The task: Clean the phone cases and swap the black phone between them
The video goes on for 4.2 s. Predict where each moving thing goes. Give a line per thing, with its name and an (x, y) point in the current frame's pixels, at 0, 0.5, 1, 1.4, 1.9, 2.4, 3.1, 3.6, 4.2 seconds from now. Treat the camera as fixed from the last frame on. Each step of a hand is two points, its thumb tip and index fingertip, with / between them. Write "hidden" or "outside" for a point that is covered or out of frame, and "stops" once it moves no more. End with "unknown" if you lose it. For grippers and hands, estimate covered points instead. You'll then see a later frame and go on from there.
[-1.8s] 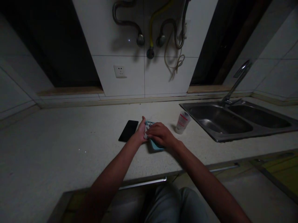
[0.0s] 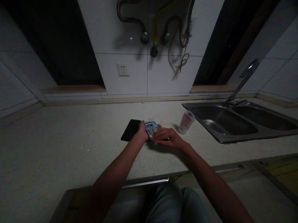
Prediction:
blue cartoon phone case: (153, 130) (151, 128) (157, 135) (159, 140) (153, 134) (161, 131) (162, 132) (160, 130) (160, 130)
black phone: (131, 130) (131, 130) (131, 130) (131, 130) (131, 130) (131, 130) (138, 130) (148, 131) (153, 134)
white wipe: (152, 131) (154, 129) (157, 127) hidden hidden hidden hidden (165, 124) (152, 118)
left hand: (146, 121)/(154, 120) (142, 121)/(151, 118) (149, 121)/(155, 120) (152, 121)/(154, 124) (143, 113)/(150, 120) (153, 120)/(148, 117) (145, 126)/(140, 122) (148, 119)/(154, 121) (146, 118)/(157, 122)
right hand: (156, 145)/(152, 144) (162, 137)/(160, 135) (159, 125)/(160, 125) (153, 131)/(150, 130) (158, 126)/(155, 124) (164, 127)/(162, 124) (165, 126)/(165, 125) (163, 126)/(164, 118) (156, 122)/(153, 122)

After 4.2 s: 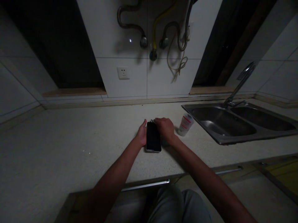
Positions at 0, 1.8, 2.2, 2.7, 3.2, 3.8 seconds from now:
black phone: (153, 136) (147, 130) (148, 130) (149, 131) (153, 135) (147, 128)
white wipe: (152, 121) (141, 133) (148, 132) (157, 125) (151, 116) (144, 134)
left hand: (146, 120)/(157, 124) (141, 119)/(151, 120) (139, 121)/(149, 121) (141, 120)/(152, 120) (148, 119)/(157, 121) (139, 119)/(150, 118)
right hand: (156, 124)/(153, 124) (149, 140)/(143, 141) (157, 140)/(152, 141) (157, 130)/(156, 129) (153, 119)/(152, 120) (148, 144)/(145, 146)

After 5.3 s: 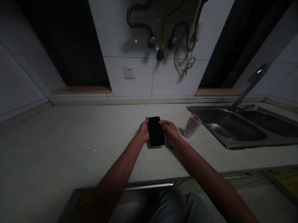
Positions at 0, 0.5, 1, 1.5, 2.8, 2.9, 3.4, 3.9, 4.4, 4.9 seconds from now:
blue cartoon phone case: (168, 139) (168, 139) (168, 139) (159, 136) (156, 136) (157, 135) (157, 131) (158, 130) (162, 126) (160, 128)
black phone: (156, 131) (157, 133) (154, 132) (154, 131) (156, 133) (156, 132) (156, 130) (157, 129) (162, 125) (159, 127)
white wipe: hidden (163, 118) hidden hidden hidden hidden (163, 145) stops
left hand: (149, 117)/(158, 119) (150, 118)/(161, 121) (147, 120)/(154, 120) (149, 123)/(153, 121) (152, 123)/(152, 123) (152, 122)/(152, 121) (149, 121)/(149, 121) (151, 119)/(150, 120) (161, 130)/(158, 130) (158, 132)/(151, 131)
right hand: (158, 122)/(159, 123) (164, 118)/(166, 116) (178, 129)/(174, 128) (166, 134)/(165, 132) (159, 131)/(161, 132) (158, 131)/(158, 129) (156, 139)/(156, 131) (158, 138)/(157, 130) (160, 129)/(162, 126) (162, 129)/(164, 132)

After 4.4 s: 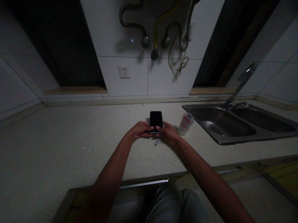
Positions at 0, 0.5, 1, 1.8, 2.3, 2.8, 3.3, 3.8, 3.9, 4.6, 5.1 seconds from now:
blue cartoon phone case: (156, 125) (154, 127) (148, 130) (147, 134) (147, 134) (147, 134) (148, 134) (145, 133) stops
black phone: (156, 123) (154, 125) (148, 129) (147, 133) (147, 134) (147, 134) (148, 134) (145, 133) stops
white wipe: (157, 141) (157, 141) (157, 141) (160, 131) (163, 134) (162, 134) (161, 135) (159, 137) stops
left hand: (156, 128)/(153, 129) (153, 131)/(146, 130) (145, 123)/(143, 127) (143, 125)/(140, 129) (136, 125)/(135, 128) (138, 126)/(137, 129) (150, 129)/(143, 131) (145, 123)/(149, 124) (143, 121)/(149, 124) (138, 119)/(149, 123) (134, 118)/(148, 124)
right hand: (155, 127)/(157, 124) (157, 128)/(159, 130) (154, 128)/(154, 130) (162, 132)/(157, 129) (167, 126)/(168, 131) (164, 126)/(164, 131) (152, 131)/(152, 126) (156, 127)/(157, 122) (160, 123)/(161, 121) (157, 126)/(158, 126) (157, 126)/(157, 127)

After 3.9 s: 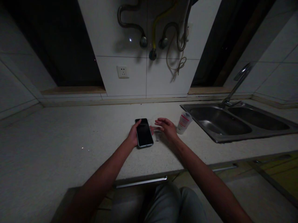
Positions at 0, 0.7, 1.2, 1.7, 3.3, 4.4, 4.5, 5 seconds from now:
blue cartoon phone case: (144, 133) (143, 133) (142, 133) (142, 130) (146, 125) (146, 122) (148, 123) (146, 126)
black phone: (144, 133) (144, 133) (142, 132) (142, 130) (145, 126) (146, 128) (147, 130) (145, 131)
left hand: (141, 120)/(147, 123) (136, 118)/(147, 123) (132, 118)/(146, 123) (130, 119)/(145, 121) (153, 127)/(142, 118) (145, 123)/(145, 124) (146, 123)/(146, 125) (146, 131)/(146, 129)
right hand: (158, 122)/(159, 120) (155, 125)/(156, 125) (155, 125)/(155, 126) (151, 131)/(152, 136) (151, 131)/(149, 129) (148, 131)/(146, 130) (148, 131)/(148, 134) (151, 137)/(147, 137)

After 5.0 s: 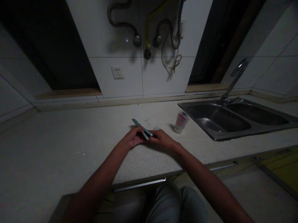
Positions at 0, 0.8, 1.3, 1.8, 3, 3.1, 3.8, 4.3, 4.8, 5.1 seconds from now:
blue cartoon phone case: (142, 128) (153, 123) (145, 134) (143, 136) stops
black phone: (142, 133) (127, 126) (124, 132) (124, 133) stops
white wipe: (156, 129) (156, 129) (156, 133) (156, 136) (150, 128) (150, 128) (148, 128) (149, 131) (155, 128) (155, 132)
left hand: (144, 133)/(143, 130) (133, 121)/(130, 121) (135, 129)/(125, 128) (134, 131)/(124, 129) (154, 131)/(150, 133) (153, 130)/(150, 134) (145, 123)/(144, 129) (144, 127)/(142, 127) (149, 126)/(151, 126) (152, 133)/(155, 131)
right hand: (149, 138)/(145, 138) (163, 120)/(162, 119) (153, 130)/(152, 129) (157, 134)/(158, 132) (155, 129)/(152, 127) (155, 130)/(151, 127) (153, 127)/(150, 125) (153, 128)/(151, 129) (156, 127)/(151, 126) (157, 131)/(149, 129)

